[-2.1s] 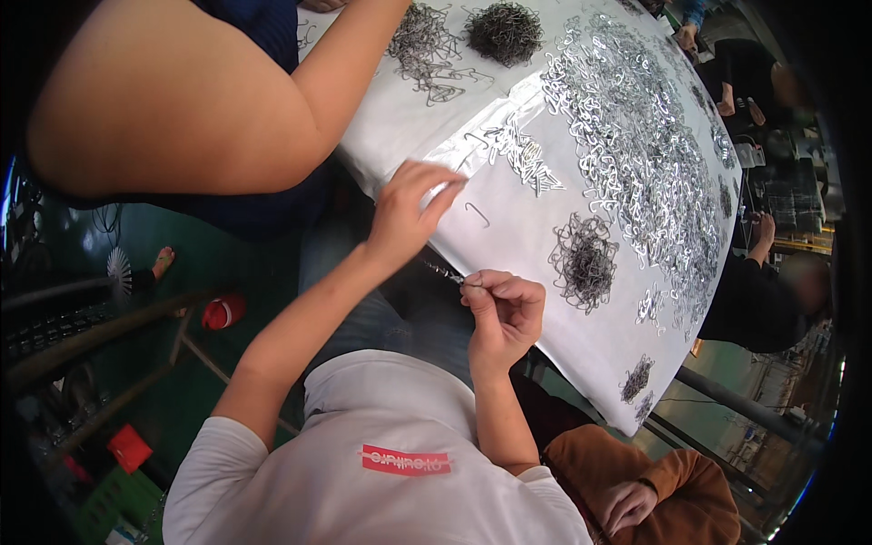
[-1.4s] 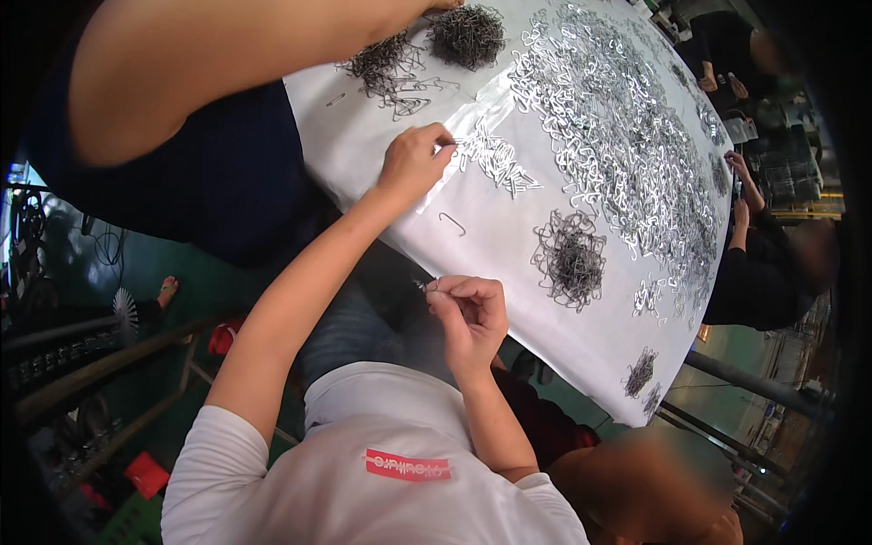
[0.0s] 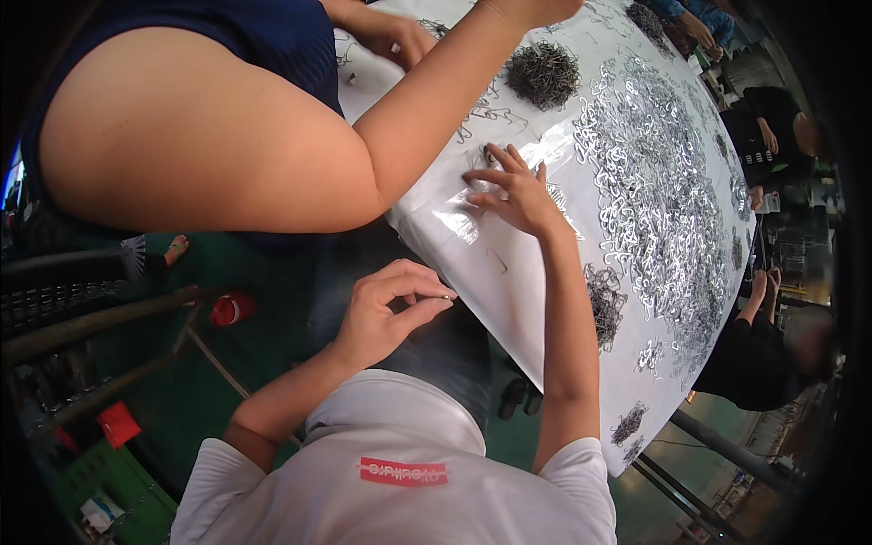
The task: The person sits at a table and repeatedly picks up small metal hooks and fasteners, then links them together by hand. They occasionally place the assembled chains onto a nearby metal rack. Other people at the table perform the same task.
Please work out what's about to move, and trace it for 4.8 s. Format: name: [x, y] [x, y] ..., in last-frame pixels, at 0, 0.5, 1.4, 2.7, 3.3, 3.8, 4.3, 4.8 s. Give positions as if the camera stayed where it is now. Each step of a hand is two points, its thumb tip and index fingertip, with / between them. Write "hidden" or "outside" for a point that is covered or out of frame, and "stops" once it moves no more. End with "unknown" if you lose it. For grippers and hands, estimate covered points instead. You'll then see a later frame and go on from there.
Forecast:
chain of metal hooks and clips: [447, 297] [447, 314] [453, 310] [455, 312] [455, 294] [444, 300] [453, 309] [469, 319]
silver metal clip: hidden hidden hidden [478, 240] [456, 290] hidden hidden hidden
thin wire hook: hidden hidden hidden hidden hidden [465, 184] [489, 265] [476, 320]
left hand: [439, 306]/[448, 294] [440, 319]/[449, 308] [440, 311]/[450, 298] [474, 250]/[473, 240] [443, 299]/[449, 287] [439, 308]/[440, 299] [445, 316]/[450, 305] [455, 322]/[460, 312]
right hand: [476, 197]/[477, 177] [454, 139]/[447, 132] [471, 310]/[470, 306] [468, 316]/[474, 313] [455, 301]/[464, 293] [466, 181]/[477, 188] [490, 284]/[486, 275] [480, 320]/[483, 319]

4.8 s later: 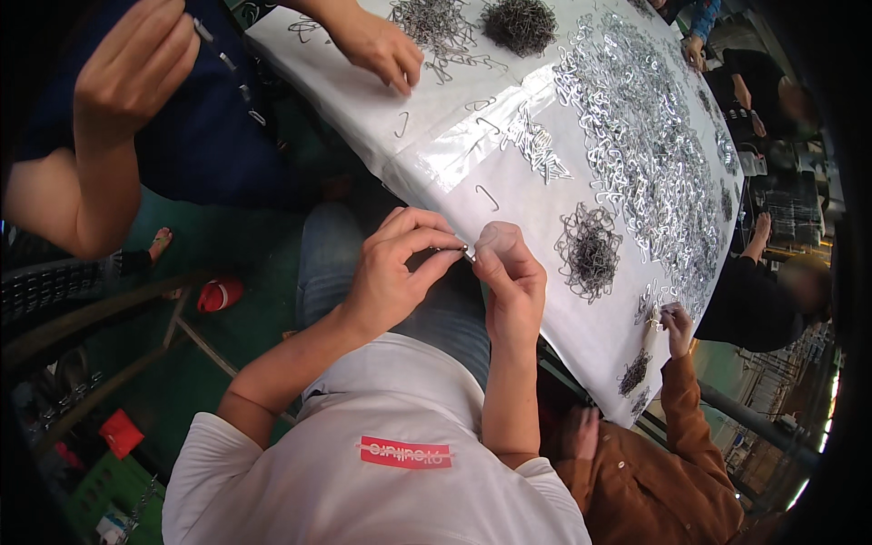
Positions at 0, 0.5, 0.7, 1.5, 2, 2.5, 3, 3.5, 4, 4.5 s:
chain of metal hooks and clips: [465, 251] [467, 246] [467, 249] [452, 244] [454, 231] [453, 224] [437, 231] [441, 232] [447, 227] [449, 243]
silver metal clip: hidden hidden hidden [469, 181] [462, 216] hidden hidden hidden hidden hidden
thin wire hook: hidden hidden hidden [481, 103] [481, 103] [481, 103] [478, 105] [455, 232] hidden hidden
left hand: [450, 257]/[454, 244] [467, 168]/[475, 158] [513, 127]/[509, 123] [463, 188]/[464, 181] [450, 223]/[454, 210] [441, 230]/[446, 221] [442, 239]/[446, 228] [437, 238]/[442, 222] [440, 223]/[445, 199] [508, 127]/[505, 120]
right hand: [476, 251]/[480, 249] [478, 256]/[484, 255] [476, 261]/[484, 258] [461, 247]/[466, 240] [445, 242]/[451, 235] [496, 129]/[492, 123] [478, 109]/[482, 109] [472, 235]/[470, 235] [468, 234]/[472, 229] [461, 255]/[469, 247]

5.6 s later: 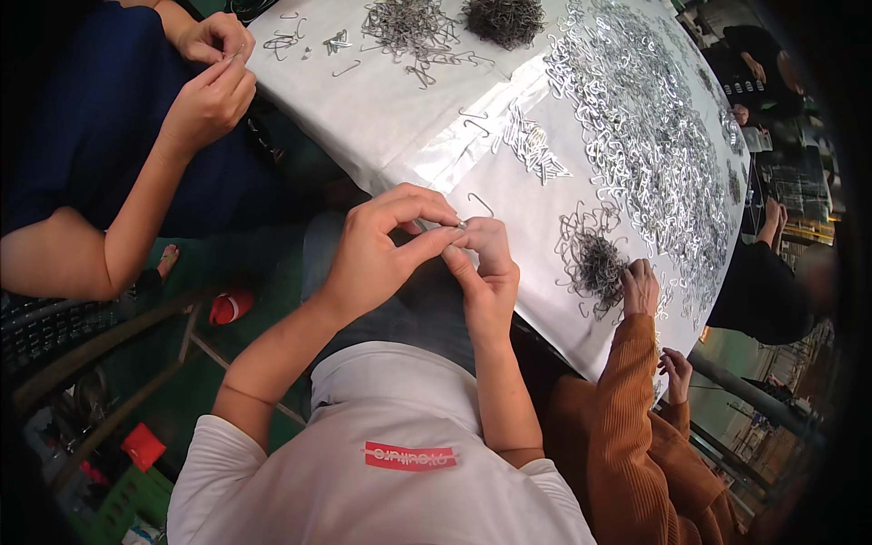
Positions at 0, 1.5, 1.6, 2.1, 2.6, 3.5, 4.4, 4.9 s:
chain of metal hooks and clips: [455, 234] [389, 210] [381, 204] [265, 220] [114, 340] [99, 520] hidden [87, 503]
left hand: [448, 232]/[453, 220] [381, 220]/[376, 206] [372, 216]/[367, 202] [280, 237]/[265, 219] [268, 348]/[266, 345] [335, 357]/[336, 361] stops
right hand: [443, 251]/[449, 245] [413, 197]/[435, 194] [404, 190]/[430, 184] [278, 178]/[279, 153] [36, 269]/[28, 253] unknown

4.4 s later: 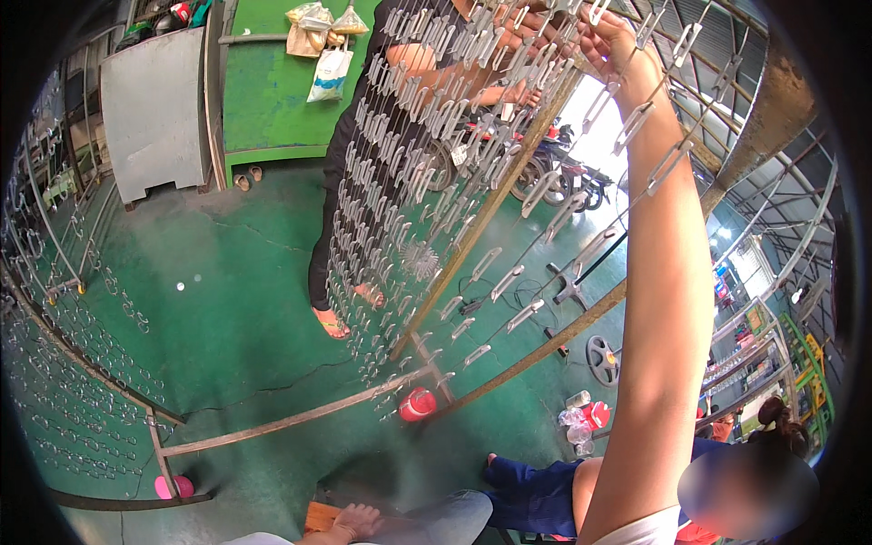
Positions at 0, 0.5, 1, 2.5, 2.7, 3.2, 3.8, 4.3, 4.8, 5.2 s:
chain of metal hooks and clips: [589, 253] [565, 294] hidden hidden hidden hidden hidden hidden hidden hidden
chain of metal hooks and clips: hidden hidden hidden hidden hidden [442, 416] outside outside outside outside
left hand: [382, 523]/[372, 518] [381, 523]/[371, 518] [382, 524]/[373, 519] [385, 526]/[376, 522] [384, 526]/[375, 521] [379, 523]/[371, 518] [439, 509]/[438, 508] outside outside outside

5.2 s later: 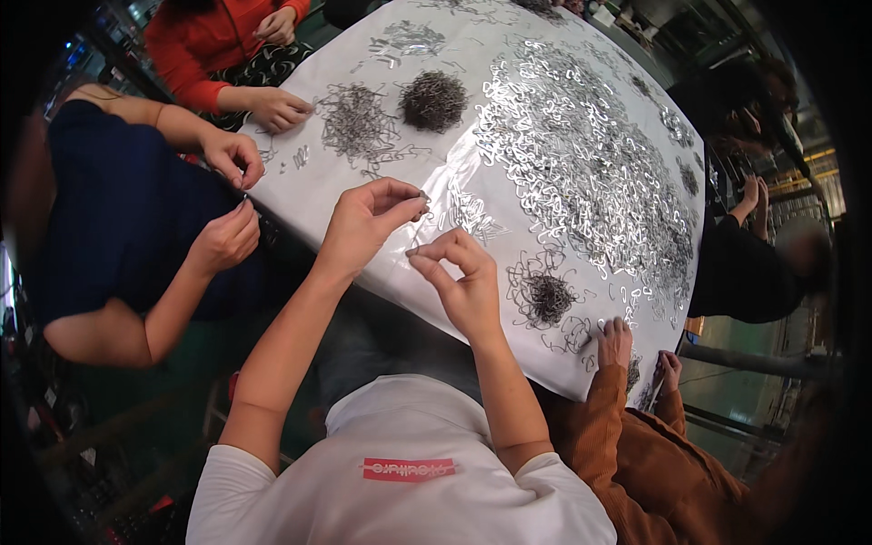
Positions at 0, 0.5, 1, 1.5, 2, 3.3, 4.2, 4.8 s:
chain of metal hooks and clips: [410, 253] [408, 229] [369, 209] [351, 246] [360, 252] [456, 215] [524, 229] [501, 241]
left hand: [418, 205]/[422, 197] [407, 213]/[408, 207] [365, 212]/[363, 200] [343, 248]/[340, 238] [355, 256]/[353, 246] [442, 226]/[444, 197] [429, 242]/[441, 214] [480, 226]/[484, 222]
right hand: [414, 262]/[414, 254] [410, 236]/[413, 229] [443, 210]/[446, 205] [508, 271]/[517, 271] [422, 207]/[428, 204] [469, 206]/[470, 201] [561, 216]/[562, 211] [548, 232]/[549, 222]

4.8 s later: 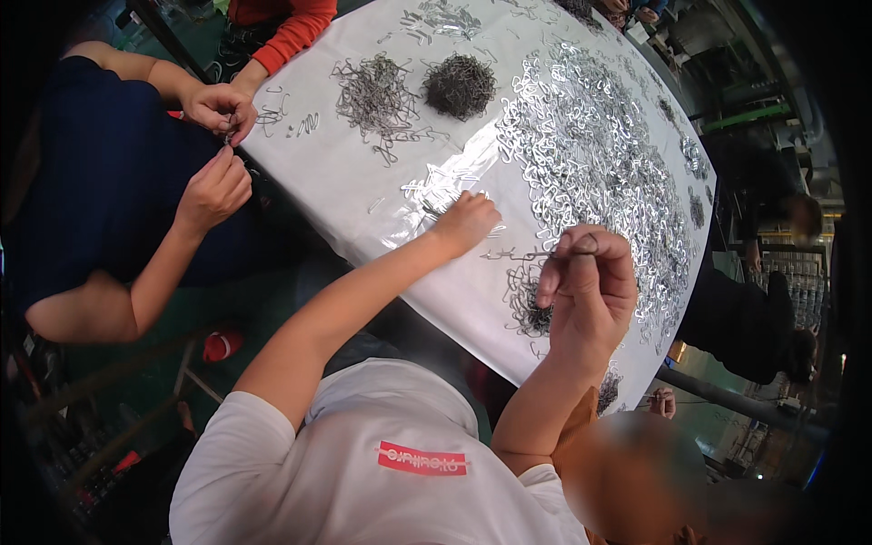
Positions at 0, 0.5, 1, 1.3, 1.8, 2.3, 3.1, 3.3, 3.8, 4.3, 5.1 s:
chain of metal hooks and clips: [525, 255] [438, 233] [428, 187] [417, 153] [406, 146] [438, 151] [448, 198] [458, 202] [440, 199] [448, 182] [465, 160]
silver metal clip: hidden [469, 167] [442, 148] hidden hidden hidden hidden hidden hidden hidden hidden
silver metal clip: hidden hidden hidden hidden hidden hidden hidden hidden [446, 121] [477, 117] hidden
left hand: [487, 222]/[492, 219] [458, 171]/[461, 162] [427, 163]/[429, 146] [408, 149]/[409, 136] [398, 142]/[397, 133] [432, 155]/[436, 137] [394, 185]/[396, 170] [394, 199]/[398, 188] [435, 132]/[435, 126] [470, 124]/[468, 120] [502, 115]/[497, 100]
right hand: [575, 255]/[578, 244] [474, 217]/[488, 210] [455, 172]/[465, 163] [453, 128]/[452, 125] [441, 142]/[446, 137] [465, 139]/[483, 131] [503, 161]/[528, 162] [507, 171]/[532, 170] [479, 170]/[506, 171] [471, 155]/[493, 158] [422, 218]/[433, 198]

